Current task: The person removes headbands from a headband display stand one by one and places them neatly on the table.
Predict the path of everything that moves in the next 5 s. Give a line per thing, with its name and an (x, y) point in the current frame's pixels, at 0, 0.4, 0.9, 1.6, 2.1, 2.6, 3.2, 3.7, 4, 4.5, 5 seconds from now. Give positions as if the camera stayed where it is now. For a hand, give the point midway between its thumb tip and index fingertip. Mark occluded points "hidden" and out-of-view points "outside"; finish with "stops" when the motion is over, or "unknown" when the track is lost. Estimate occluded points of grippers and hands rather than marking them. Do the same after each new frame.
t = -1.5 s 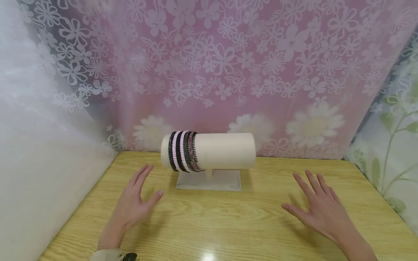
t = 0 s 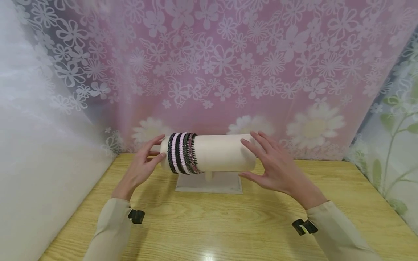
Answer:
right hand: (245, 157) (231, 152) (215, 148) (199, 146) (197, 147) (197, 147) (197, 148) (199, 147) (200, 147) (204, 147) unknown

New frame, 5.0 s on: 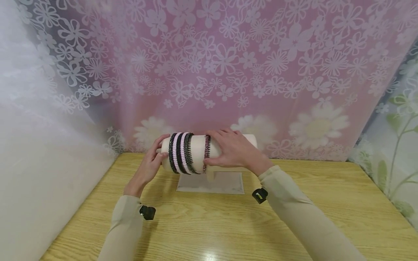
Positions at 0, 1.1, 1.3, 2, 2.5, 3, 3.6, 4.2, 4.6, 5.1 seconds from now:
pink beaded toothed headband: hidden (217, 152) (218, 152) (225, 151) (230, 151) (232, 151) (237, 151) (242, 151) (243, 151) (245, 152)

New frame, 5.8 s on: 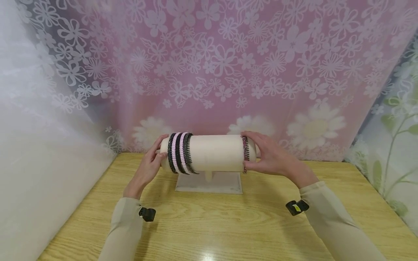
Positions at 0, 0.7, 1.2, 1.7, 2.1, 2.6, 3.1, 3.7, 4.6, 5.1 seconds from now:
pink beaded toothed headband: (246, 152) (251, 152) (253, 151) (253, 150) (253, 150) (255, 149) (262, 149) (273, 156) (291, 163) (300, 169)
right hand: (246, 148) (250, 148) (253, 149) (255, 149) (258, 151) (259, 152) (267, 154) (278, 162) (295, 171) (302, 177)

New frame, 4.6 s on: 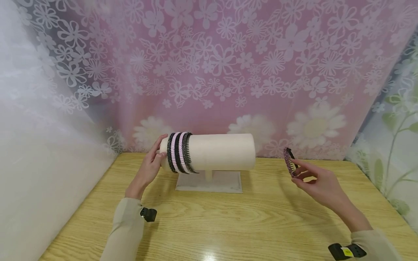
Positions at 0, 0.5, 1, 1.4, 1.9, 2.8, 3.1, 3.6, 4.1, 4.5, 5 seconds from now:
pink beaded toothed headband: (291, 162) (301, 168) (310, 172) (316, 173) (319, 175) (335, 177) (338, 177) (341, 177) (344, 178) (335, 175) (335, 175)
right hand: (295, 170) (302, 176) (311, 180) (319, 182) (327, 183) (341, 185) (344, 185) (348, 185) (352, 186) (349, 182) (339, 174)

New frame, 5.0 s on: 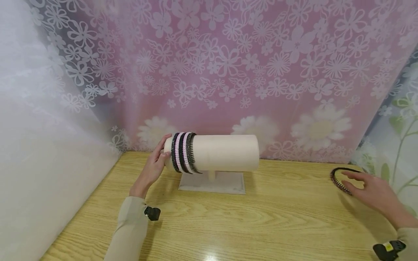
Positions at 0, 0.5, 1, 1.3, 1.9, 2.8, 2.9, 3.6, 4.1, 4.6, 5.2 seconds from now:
right hand: (344, 177) (332, 170) (319, 167) (310, 164) (298, 158) (277, 151) (274, 150) (259, 145) (246, 145) (236, 145) (223, 143)

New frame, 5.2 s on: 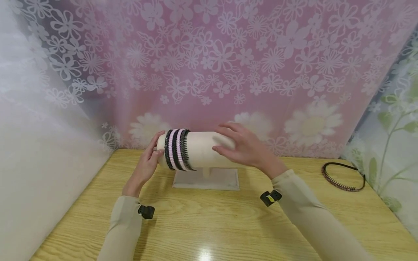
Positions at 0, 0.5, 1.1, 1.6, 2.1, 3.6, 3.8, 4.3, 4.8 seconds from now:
dark green toothed headband: (184, 149) (184, 149) (184, 149) (184, 149) (183, 149) (187, 149) (188, 149) (192, 149) (195, 150)
right hand: (217, 140) (207, 139) (196, 140) (191, 142) (189, 144) (190, 145) (191, 144) (194, 145) (197, 145)

